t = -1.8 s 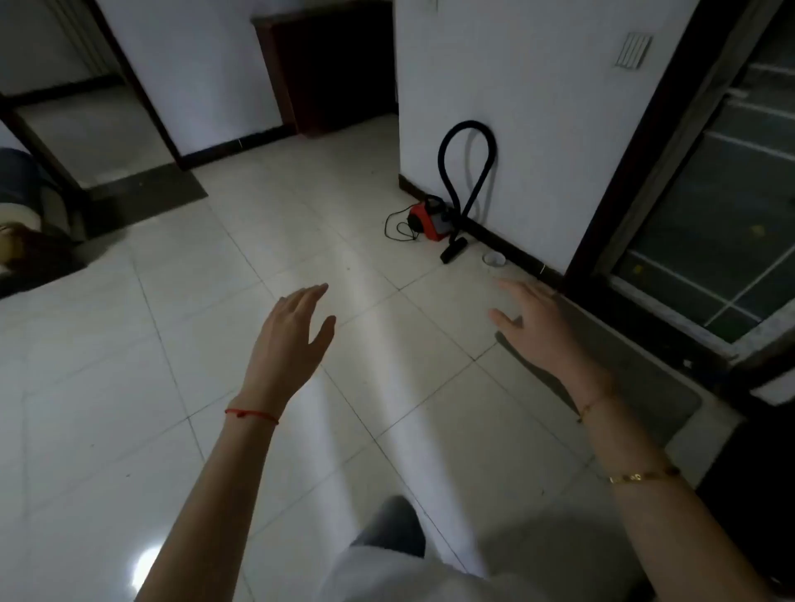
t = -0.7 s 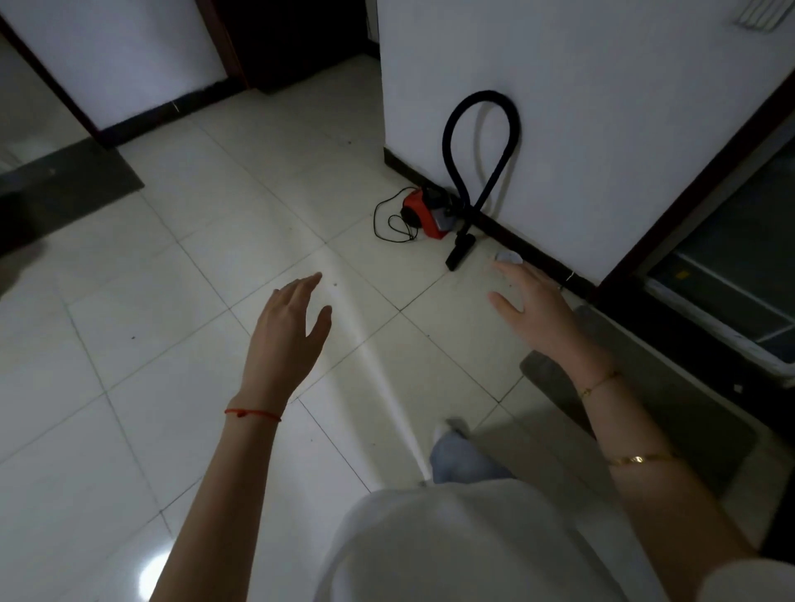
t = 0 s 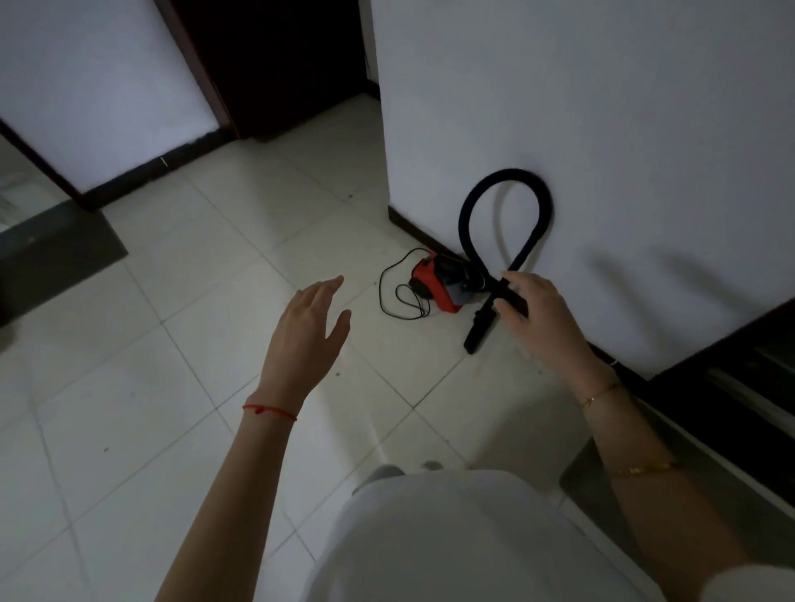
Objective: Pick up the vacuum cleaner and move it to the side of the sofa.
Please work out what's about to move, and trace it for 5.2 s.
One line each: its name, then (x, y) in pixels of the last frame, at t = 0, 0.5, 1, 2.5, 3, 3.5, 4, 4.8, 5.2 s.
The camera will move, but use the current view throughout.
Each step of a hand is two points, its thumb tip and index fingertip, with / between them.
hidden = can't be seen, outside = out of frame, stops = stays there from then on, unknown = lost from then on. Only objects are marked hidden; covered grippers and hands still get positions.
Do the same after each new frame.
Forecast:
black vacuum hose with wand: (503, 242) (503, 242) (503, 242) (503, 242) (503, 242) (491, 260) (500, 262) (508, 256) (491, 253)
left hand: (346, 313)/(339, 278) (369, 181)/(369, 161) (389, 135)/(396, 120) (418, 263)/(424, 255) (434, 248)/(441, 240) (452, 254)/(455, 249) (450, 260)/(454, 255) (417, 281)/(419, 279) (401, 294)/(403, 289)
right hand: (498, 301)/(503, 272) (476, 206)/(487, 192) (466, 173)/(483, 165) (467, 272)/(481, 266) (465, 258)/(478, 252) (480, 259)/(503, 250) (483, 256)/(519, 259) (493, 258)/(512, 254) (484, 254)/(495, 249)

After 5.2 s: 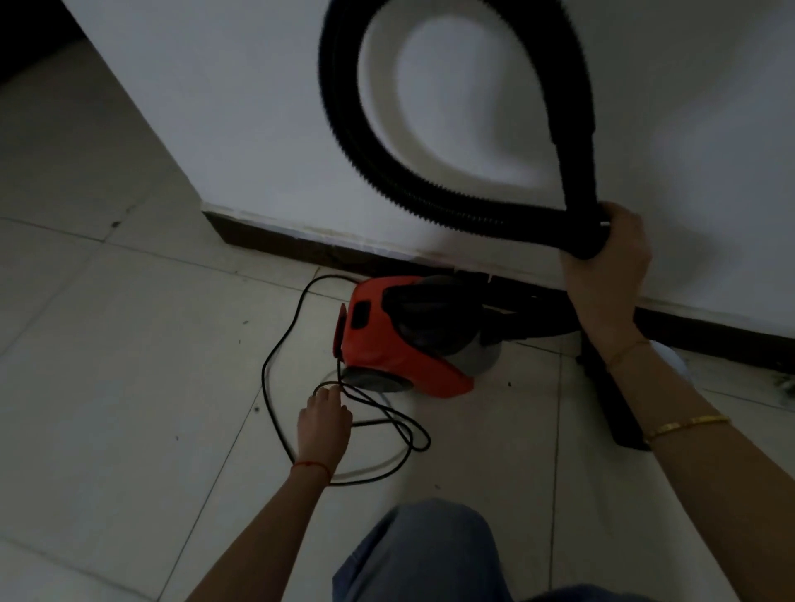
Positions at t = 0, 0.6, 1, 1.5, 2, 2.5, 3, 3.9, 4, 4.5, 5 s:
red canister vacuum cleaner: (415, 335) (415, 335) (415, 335) (415, 335) (415, 335) (415, 335) (415, 335) (423, 340) (424, 342) (434, 316) hidden
black vacuum hose with wand: (574, 223) (563, 205) (563, 203) (566, 202) (560, 211) (557, 209) (566, 204) (575, 200) (586, 197) hidden hidden
black power cord with plug: (360, 428) (355, 422) (348, 427) (335, 420) (308, 420) (310, 397) (332, 381) (381, 399) (382, 400) (392, 481) hidden
left hand: (342, 418)/(339, 400) (363, 397)/(355, 414) (348, 413)/(334, 426) (335, 406)/(329, 419) (309, 411)/(237, 417) (292, 380)/(283, 383) (374, 296)/(373, 282) (436, 302)/(432, 284) (436, 306)/(432, 286) (504, 197)/(495, 160) unknown
right hand: (568, 234)/(597, 207) (555, 220)/(583, 194) (556, 219)/(586, 192) (559, 221)/(588, 193) (555, 223)/(585, 194) (552, 222)/(585, 194) (548, 222)/(580, 199) (546, 221)/(568, 193) (550, 223)/(574, 191) outside unknown

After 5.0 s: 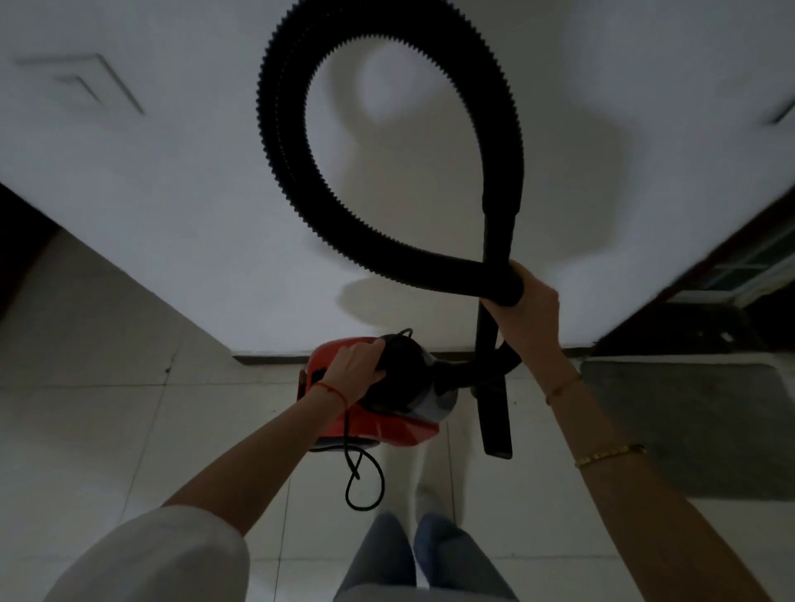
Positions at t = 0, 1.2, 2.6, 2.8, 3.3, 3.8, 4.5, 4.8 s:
red canister vacuum cleaner: (378, 392) (511, 581) hidden hidden hidden hidden hidden hidden
black vacuum hose with wand: (496, 278) outside hidden hidden hidden hidden hidden hidden
black power cord with plug: (358, 467) (413, 599) hidden hidden hidden hidden hidden hidden
left hand: (384, 366)/(381, 344) outside unknown
right hand: (482, 294)/(498, 261) outside unknown

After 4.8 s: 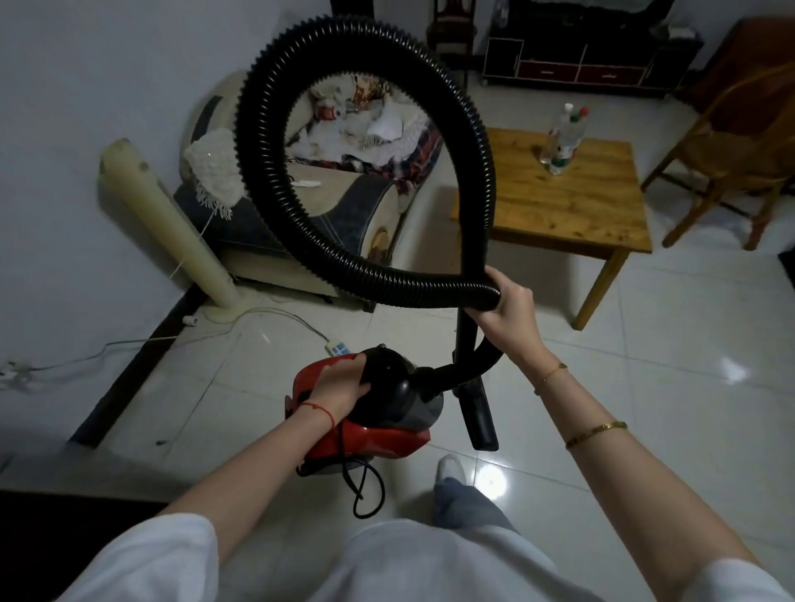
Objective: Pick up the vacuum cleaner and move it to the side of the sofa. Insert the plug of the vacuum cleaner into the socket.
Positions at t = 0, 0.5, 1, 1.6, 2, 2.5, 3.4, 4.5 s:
red canister vacuum cleaner: (364, 407) (397, 302) (389, 269) (388, 310) (388, 315) stops
black vacuum hose with wand: (473, 289) (467, 171) (424, 164) (407, 236) (404, 244) (400, 246) (397, 243) (407, 249)
black power cord with plug: (361, 485) (416, 341) (405, 284) (402, 326) (398, 332) (399, 329) (374, 310) (374, 315)
left hand: (370, 379)/(368, 364) (397, 279)/(392, 271) (390, 250)/(383, 244) (387, 296)/(380, 291) (387, 302)/(381, 298) (394, 294)/(384, 297) (362, 292)/(361, 294) (363, 301)/(359, 301)
right hand: (463, 300)/(466, 273) (459, 187)/(459, 168) (422, 177)/(420, 165) (407, 242)/(403, 233) (404, 249)/(402, 239) (393, 256)/(394, 238) (390, 249)/(389, 233) (370, 266)/(371, 267)

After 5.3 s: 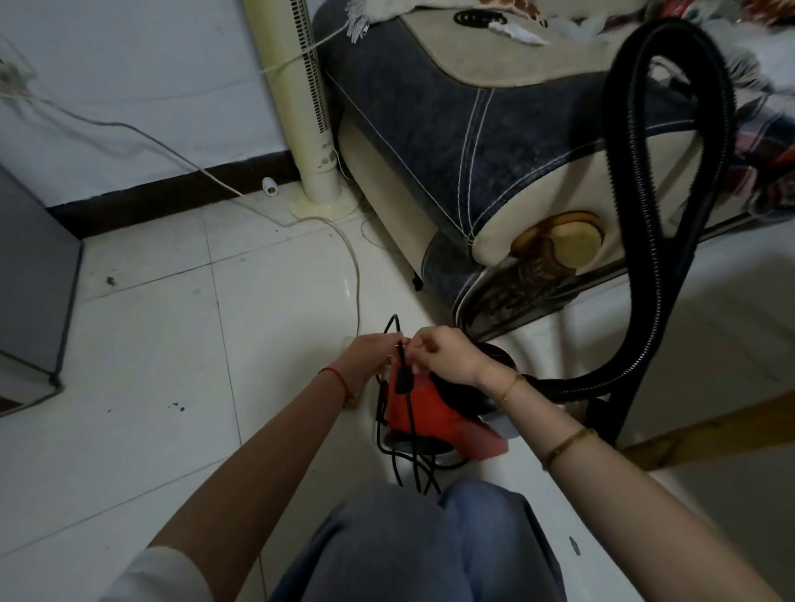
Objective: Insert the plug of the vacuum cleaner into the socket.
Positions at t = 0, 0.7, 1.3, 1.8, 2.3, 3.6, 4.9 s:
red canister vacuum cleaner: (442, 407) (451, 397) (450, 396) (448, 398) (446, 398) (453, 387) (450, 394)
black power cord with plug: (402, 379) (379, 383) (391, 428) (388, 407) (383, 409) (343, 350) (351, 362)
left hand: (405, 338)/(411, 350) (365, 354)/(368, 358) (410, 335)/(422, 328) (369, 361)/(379, 354) (373, 371)/(373, 373) (294, 337)/(293, 334) (306, 366)/(300, 363)
right hand: (409, 351)/(413, 363) (464, 375)/(468, 359) (477, 386)/(476, 375) (479, 397)/(477, 382) (480, 396)/(477, 381) (492, 380)/(487, 363) (474, 378)/(476, 366)

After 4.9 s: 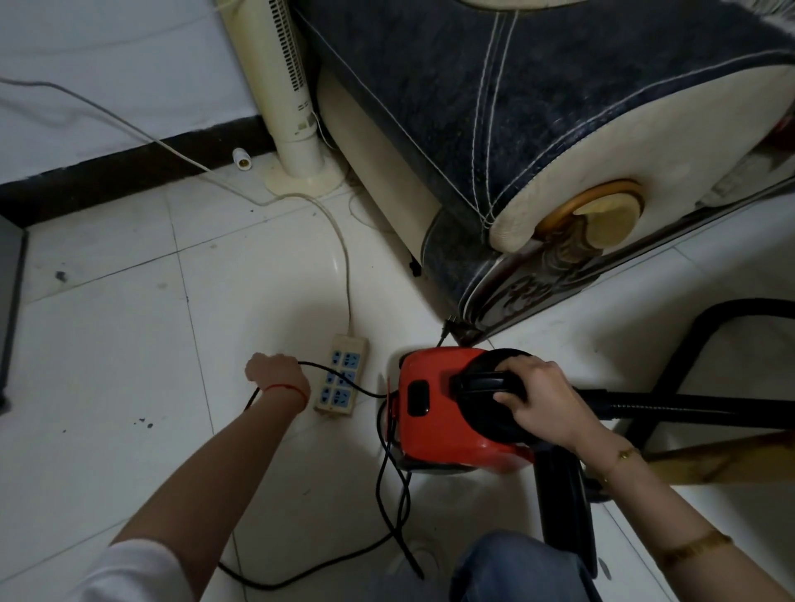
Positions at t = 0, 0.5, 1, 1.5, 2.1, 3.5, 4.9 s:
black power cord with plug: (342, 379) (390, 405) (446, 317) (402, 307) (364, 361) (333, 424) (378, 427)
left hand: (289, 377)/(282, 373) (425, 333)/(417, 329) (431, 344)/(426, 332) (382, 328)/(382, 322) (367, 382)/(368, 393) (336, 405)/(310, 391) (336, 376)/(335, 347)
right hand: (494, 395)/(495, 379) (492, 340)/(495, 346) (488, 344)/(491, 346) (486, 343)/(489, 347) (371, 360)/(379, 372) (320, 376)/(322, 373) (393, 327)/(396, 312)

